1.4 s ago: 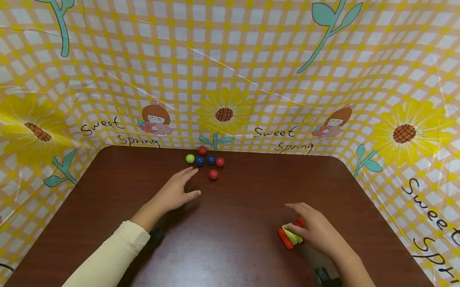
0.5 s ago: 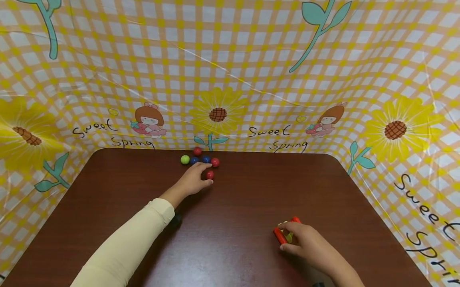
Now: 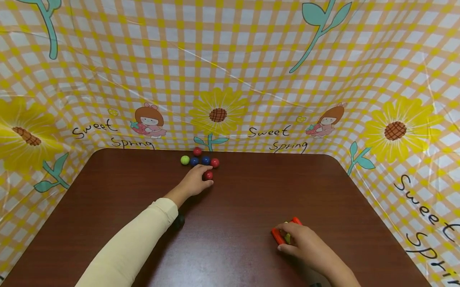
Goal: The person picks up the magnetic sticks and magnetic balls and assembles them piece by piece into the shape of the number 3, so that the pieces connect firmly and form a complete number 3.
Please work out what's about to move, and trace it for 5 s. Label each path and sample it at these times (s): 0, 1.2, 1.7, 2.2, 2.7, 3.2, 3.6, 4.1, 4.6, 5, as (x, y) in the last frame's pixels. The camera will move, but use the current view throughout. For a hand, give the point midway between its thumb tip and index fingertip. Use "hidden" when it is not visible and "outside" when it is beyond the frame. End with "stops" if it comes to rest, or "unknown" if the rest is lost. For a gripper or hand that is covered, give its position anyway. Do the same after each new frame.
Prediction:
red magnetic ball: (209, 175) (209, 182) (203, 192) (202, 210) (206, 225) (208, 228) (208, 230) (204, 230) stops
red magnetic stick: (278, 238) (273, 240) (270, 236) (251, 227) (230, 227) (226, 230) (222, 230) (217, 229) stops
left hand: (225, 174) (225, 181) (221, 191) (218, 210) (222, 224) (224, 228) (225, 228) (221, 229) stops
right hand: (286, 236) (282, 239) (280, 235) (261, 226) (242, 226) (237, 230) (236, 230) (233, 202) (229, 170) (227, 160)

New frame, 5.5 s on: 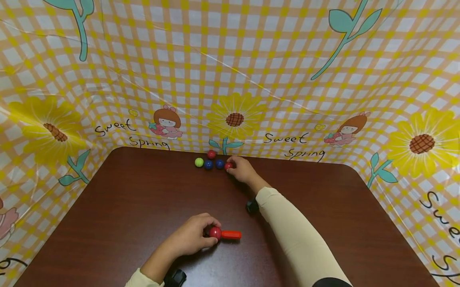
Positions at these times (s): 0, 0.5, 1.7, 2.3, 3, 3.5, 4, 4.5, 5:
red magnetic ball: (229, 167) (230, 169) (249, 200) (254, 225) (249, 234) (249, 237) stops
right hand: (239, 165) (242, 169) (258, 200) (262, 225) (257, 236) (257, 237) (274, 233) (304, 238) (304, 243)

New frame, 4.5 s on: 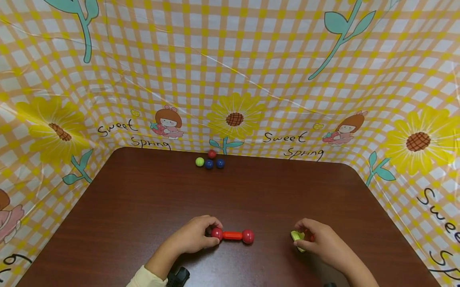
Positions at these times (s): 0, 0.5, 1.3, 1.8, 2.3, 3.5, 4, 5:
yellow-green magnetic stick: (297, 240) (296, 239) (286, 242) (278, 233) (259, 219) (247, 219) stops
left hand: (233, 235) (233, 235) (233, 234) (233, 234) (232, 235) (233, 234) (233, 234) (216, 172)
right hand: (303, 235) (303, 240) (296, 244) (288, 233) (271, 216) (259, 216) stops

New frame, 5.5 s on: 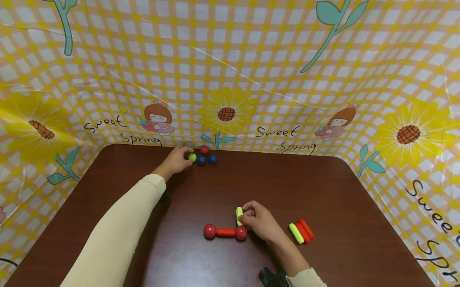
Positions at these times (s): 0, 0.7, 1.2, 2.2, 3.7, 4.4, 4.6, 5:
lime green magnetic ball: (192, 158) (191, 160) (197, 162) (234, 195) (239, 205) stops
left hand: (207, 156) (205, 158) (212, 161) (248, 195) (233, 233) stops
right hand: (253, 213) (252, 214) (253, 214) (253, 213) (253, 214) (256, 213) (264, 210) (292, 209)

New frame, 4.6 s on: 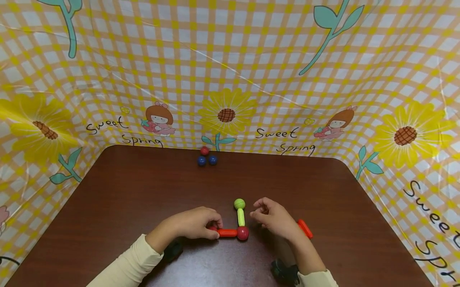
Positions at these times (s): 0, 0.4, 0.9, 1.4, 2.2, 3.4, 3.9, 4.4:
yellow-green magnetic stick: (295, 233) (295, 233) (290, 235) (281, 230) (269, 221) (226, 197) (225, 201) (226, 202)
right hand: (264, 209) (291, 209) (294, 218) (290, 224) (280, 219) (236, 196) (235, 200) (236, 200)

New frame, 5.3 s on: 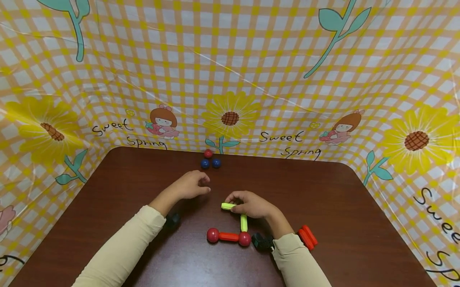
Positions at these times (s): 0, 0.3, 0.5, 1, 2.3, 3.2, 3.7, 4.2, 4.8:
blue magnetic ball: (205, 163) (205, 163) (205, 162) (204, 165) (213, 202) (215, 205) stops
left hand: (222, 185) (221, 166) (222, 162) (221, 165) (228, 201) (230, 203) stops
right hand: (240, 206) (240, 206) (241, 206) (240, 207) (240, 206) (241, 207) (241, 207) (254, 196) (292, 206)

